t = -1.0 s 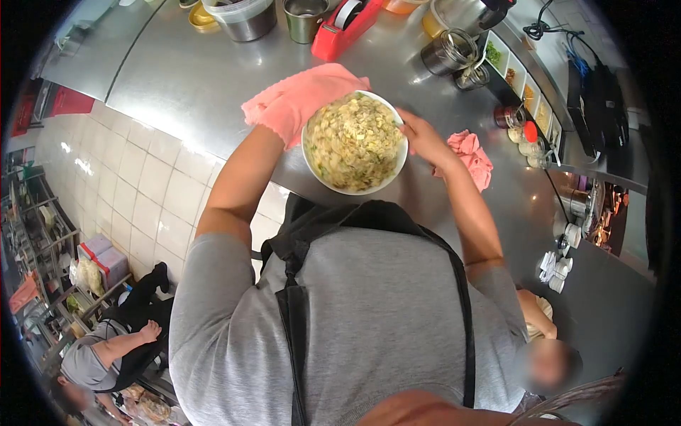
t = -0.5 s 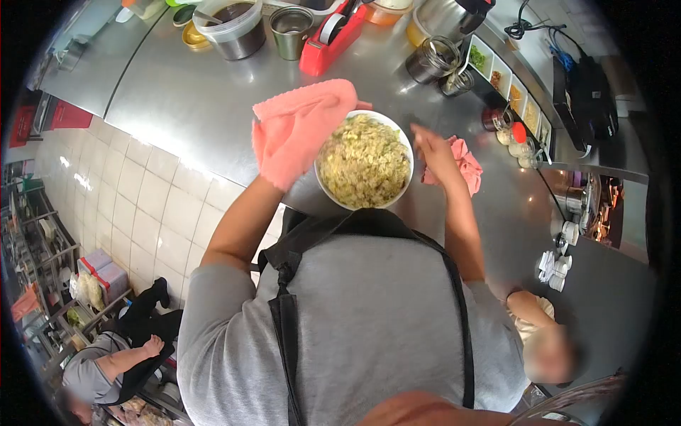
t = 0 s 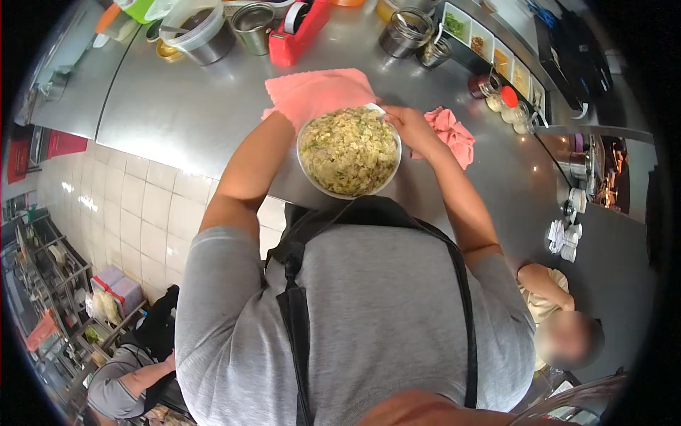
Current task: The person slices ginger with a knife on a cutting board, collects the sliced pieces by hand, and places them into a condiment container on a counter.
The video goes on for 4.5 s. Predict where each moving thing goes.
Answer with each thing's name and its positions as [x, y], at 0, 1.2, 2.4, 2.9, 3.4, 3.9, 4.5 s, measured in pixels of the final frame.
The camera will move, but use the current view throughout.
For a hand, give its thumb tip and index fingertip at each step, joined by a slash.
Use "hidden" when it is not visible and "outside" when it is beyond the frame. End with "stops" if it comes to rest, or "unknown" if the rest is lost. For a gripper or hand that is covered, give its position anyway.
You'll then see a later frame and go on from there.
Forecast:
white bowl of fried rice: [349, 151] [431, 144] hidden hidden hidden hidden hidden
large pink cloth: [317, 94] [342, 183] [81, 131] [63, 115] hidden hidden hidden
crumpled pink rag: [451, 136] [405, 206] hidden hidden hidden hidden hidden
left hand: [362, 108]/[367, 102] [365, 172]/[365, 158] [122, 223]/[122, 218] [167, 294]/[170, 295] [70, 242]/[71, 241] [77, 239]/[81, 241] [59, 243]/[62, 246]
right hand: [383, 118]/[378, 109] [385, 213]/[384, 188] [103, 88]/[104, 90] [56, 150]/[53, 144] [97, 160]/[101, 156] [69, 159]/[71, 156] [53, 175]/[54, 173]

